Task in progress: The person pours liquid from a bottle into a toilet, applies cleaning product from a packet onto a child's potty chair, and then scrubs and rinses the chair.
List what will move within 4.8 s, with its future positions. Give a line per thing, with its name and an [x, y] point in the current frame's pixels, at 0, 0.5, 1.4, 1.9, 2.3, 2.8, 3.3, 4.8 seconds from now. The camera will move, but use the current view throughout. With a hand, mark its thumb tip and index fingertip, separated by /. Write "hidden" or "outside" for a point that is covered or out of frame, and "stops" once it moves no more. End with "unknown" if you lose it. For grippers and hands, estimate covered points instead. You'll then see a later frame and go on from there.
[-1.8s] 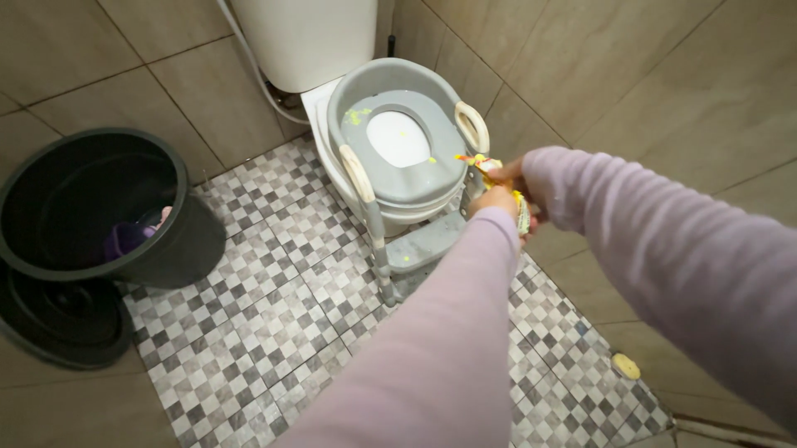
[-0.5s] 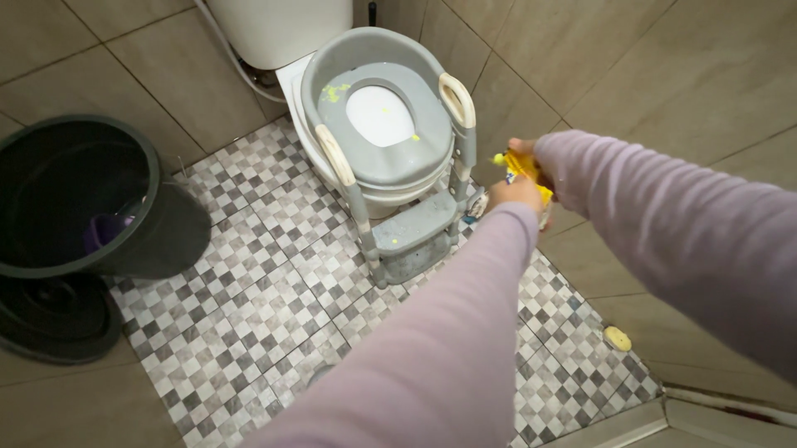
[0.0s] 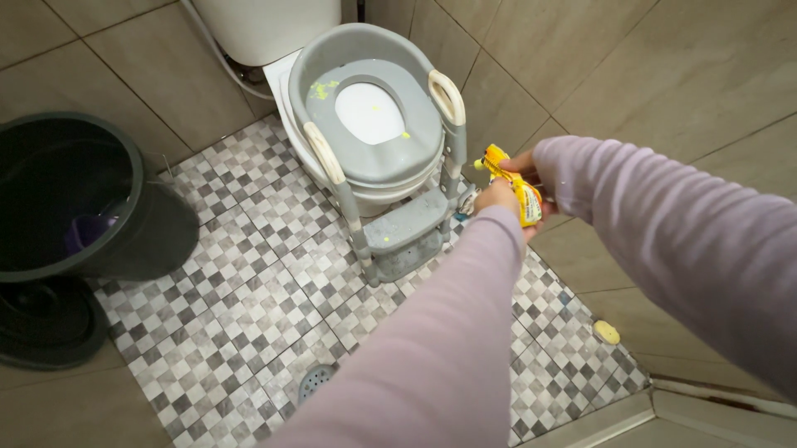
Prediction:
yellow cleaning product packet: [516, 187] [504, 183] [510, 186] [502, 175] [487, 190] [467, 185] [407, 154] [271, 125]
left hand: [503, 176]/[518, 181] [505, 175]/[527, 177] [508, 181]/[518, 187] [496, 191]/[503, 190] [490, 208]/[497, 205] [470, 202]/[476, 206] [414, 174]/[416, 181] [302, 148]/[299, 153]
right hand: [504, 165]/[504, 181] [494, 164]/[497, 176] [480, 158]/[479, 162] [488, 141]/[508, 138] [490, 137]/[508, 128] [503, 132]/[523, 130] [473, 104]/[483, 101] [368, 157]/[377, 162]

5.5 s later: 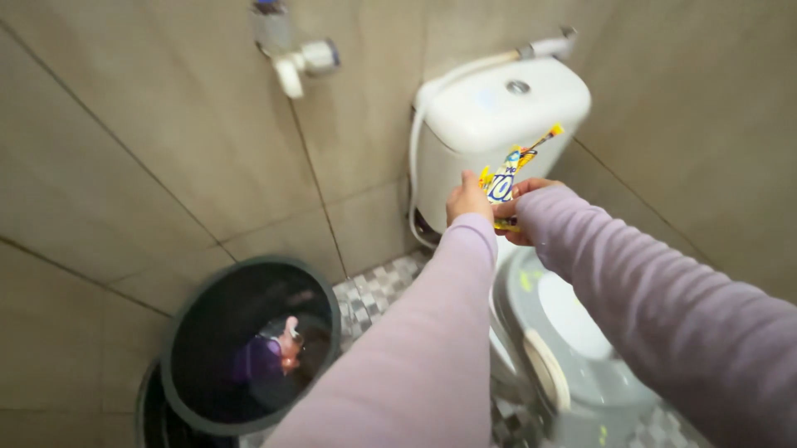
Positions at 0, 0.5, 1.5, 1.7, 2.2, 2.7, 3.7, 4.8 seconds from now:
yellow cleaning product packet: [504, 184] [469, 87] hidden hidden [458, 57] stops
clear tap knob with blue cap: [270, 25] [270, 25] [286, 19] stops
left hand: [463, 170]/[477, 186] [437, 90]/[444, 111] [331, 141]/[339, 144] [325, 140]/[330, 139] [315, 127]/[329, 134] [327, 144]/[347, 143] [322, 144]/[327, 146] [324, 124]/[343, 123]
right hand: [493, 209]/[507, 197] [461, 103]/[478, 99] [300, 60]/[302, 15] [281, 62]/[279, 28] [332, 119]/[354, 107] [322, 152]/[326, 149] [328, 148]/[336, 151] [320, 139]/[317, 141]

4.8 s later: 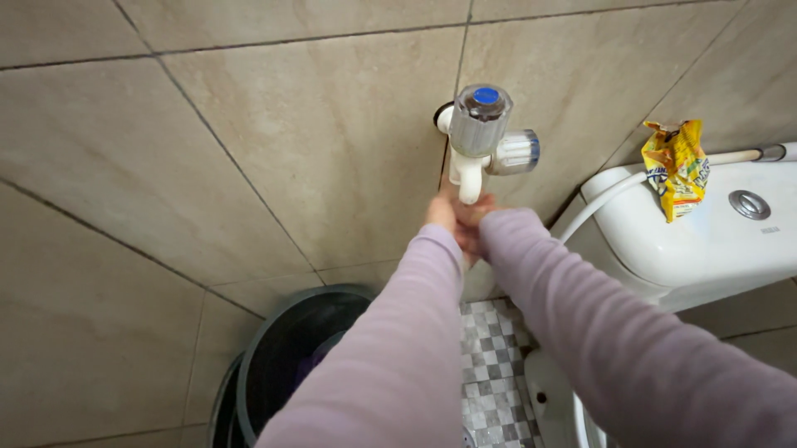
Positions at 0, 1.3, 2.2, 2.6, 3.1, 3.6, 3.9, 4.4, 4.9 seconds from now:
left hand: [454, 194]/[480, 200] [477, 187]/[404, 148] outside outside outside outside outside outside outside
right hand: [447, 214]/[440, 211] [477, 155]/[551, 97] unknown

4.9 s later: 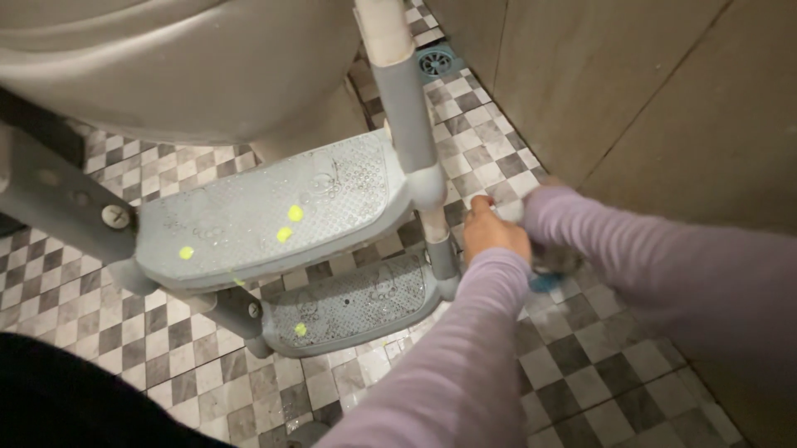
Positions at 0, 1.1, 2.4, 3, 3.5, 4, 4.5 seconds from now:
scrub brush with white handle: [536, 243] [232, 297] [227, 135] [152, 131] [140, 158] [157, 117] [156, 92]
left hand: [503, 222]/[491, 201] [177, 285]/[194, 284] [197, 125]/[168, 119] [179, 96]/[122, 50] [200, 112]/[185, 69] [221, 115]/[203, 78] [189, 121]/[173, 94]
right hand: [545, 246]/[535, 229] [244, 323]/[276, 279] [239, 140]/[310, 127] [160, 158]/[234, 145] [150, 195]/[226, 186] [160, 140]/[238, 134] [153, 110]/[228, 97]

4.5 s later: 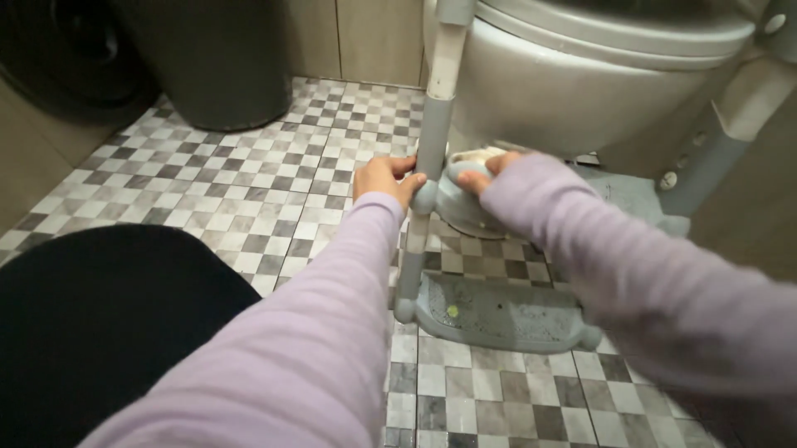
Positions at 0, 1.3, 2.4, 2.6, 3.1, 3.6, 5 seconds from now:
scrub brush with white handle: [486, 167] [518, 182] [507, 152] [510, 156] [456, 142] [447, 125] [461, 151]
left hand: [423, 177]/[414, 155] [440, 185]/[429, 156] [420, 162]/[409, 138] [412, 164]/[401, 142] [409, 158]/[396, 147] [408, 158]/[395, 152] [403, 161]/[393, 154]
right hand: [464, 174]/[488, 174] [492, 180]/[523, 195] [484, 159]/[512, 172] [482, 163]/[512, 173] [434, 150]/[452, 157] [435, 128]/[465, 123] [457, 143]/[469, 156]

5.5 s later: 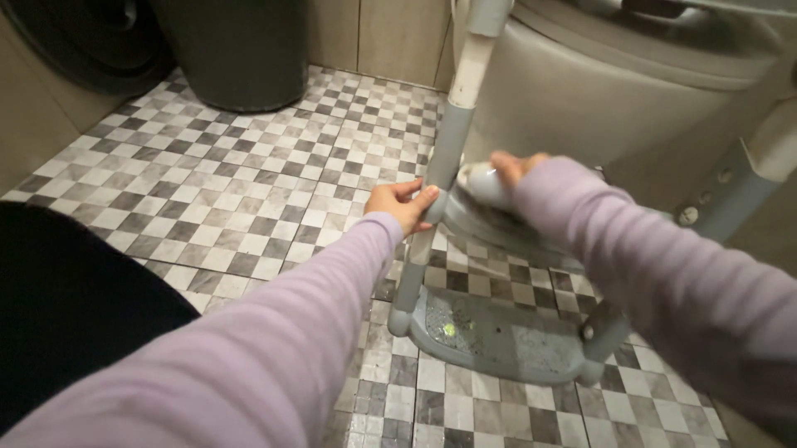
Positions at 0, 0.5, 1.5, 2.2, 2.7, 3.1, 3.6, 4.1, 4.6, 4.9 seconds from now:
scrub brush with white handle: [492, 187] [513, 196] [511, 197] [511, 200] [483, 189] [513, 170] [494, 176] [494, 161] [502, 190] [486, 179]
left hand: [432, 192]/[421, 181] [446, 192]/[441, 181] [416, 189]/[413, 178] [417, 191]/[414, 182] [418, 191]/[414, 182] [423, 186]/[419, 175] [415, 184]/[412, 175] [417, 184]/[414, 174] [410, 185]/[407, 174] [409, 184]/[407, 174]
right hand: [494, 158]/[512, 180] [519, 118]/[508, 148] [556, 226]/[527, 205] [542, 189]/[563, 143] [496, 166]/[506, 138] [490, 129]/[485, 130] [474, 127]/[485, 147] [489, 117]/[502, 123] [498, 141]/[507, 162] [479, 129]/[488, 150]

